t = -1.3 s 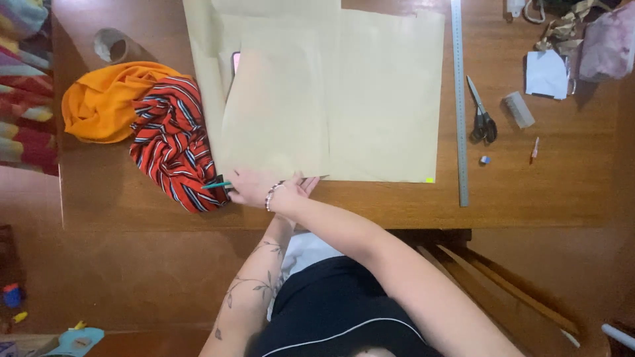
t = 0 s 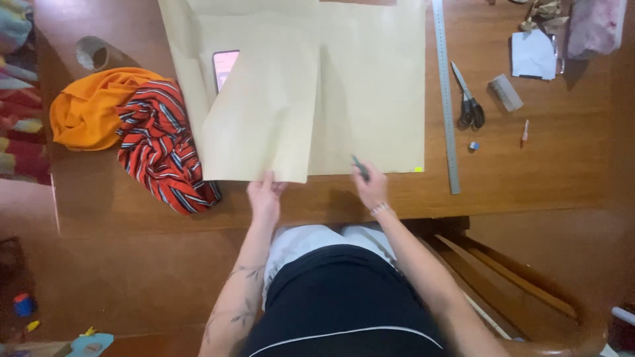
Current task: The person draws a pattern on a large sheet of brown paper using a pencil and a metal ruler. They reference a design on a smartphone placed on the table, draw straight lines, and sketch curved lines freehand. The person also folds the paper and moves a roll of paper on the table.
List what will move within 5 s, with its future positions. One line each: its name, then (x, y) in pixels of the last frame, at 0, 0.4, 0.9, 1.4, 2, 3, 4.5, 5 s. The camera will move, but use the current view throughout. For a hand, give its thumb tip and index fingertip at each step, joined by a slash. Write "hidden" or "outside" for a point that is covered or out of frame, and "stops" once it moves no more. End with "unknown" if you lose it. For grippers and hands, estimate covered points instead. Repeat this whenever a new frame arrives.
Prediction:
cut brown paper pattern piece: (270, 107) (166, 100) (111, 108) (108, 115) (139, 111) (565, 203) (567, 136) (542, 135)
green pencil: (360, 168) (460, 220) (457, 219) (457, 217) (465, 215) hidden (514, 141) (545, 111)
left hand: (269, 173)/(266, 169) (169, 170)/(170, 164) (148, 184)/(143, 179) (146, 190)/(145, 196) (178, 182)/(174, 162) (350, 190)/(347, 185) (474, 166)/(469, 162) (531, 97)/(518, 100)
right hand: (352, 169)/(354, 163) (446, 216)/(446, 215) (442, 217)/(439, 219) (443, 217)/(441, 218) (451, 212)/(448, 215) (529, 207)/(530, 208) (521, 150)/(519, 135) (534, 115)/(559, 97)

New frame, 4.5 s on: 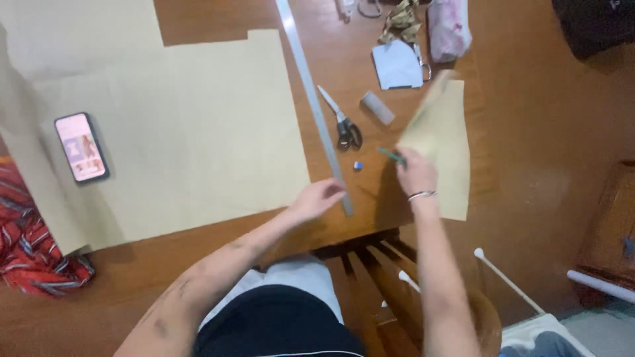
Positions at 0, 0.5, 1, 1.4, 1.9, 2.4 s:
cut brown paper pattern piece: (440, 142) (417, 145) (423, 129) (433, 137) (427, 137) (427, 137)
green pencil: (393, 156) (410, 124) (413, 149) (416, 169) (419, 195) (282, 204)
pink fabric pouch: (449, 28) (449, 28) (474, 10) (445, 132) (434, 140) (434, 140)
left hand: (345, 194)/(344, 188) (393, 112)/(387, 115) (412, 137)/(404, 116) (413, 138)/(407, 120) (289, 231)/(292, 217) (150, 246)/(143, 234)
right hand: (401, 164)/(396, 148) (402, 129)/(419, 108) (486, 28)/(497, 17) (466, 156)/(461, 149) (414, 187)/(410, 187) (274, 212)/(271, 211)

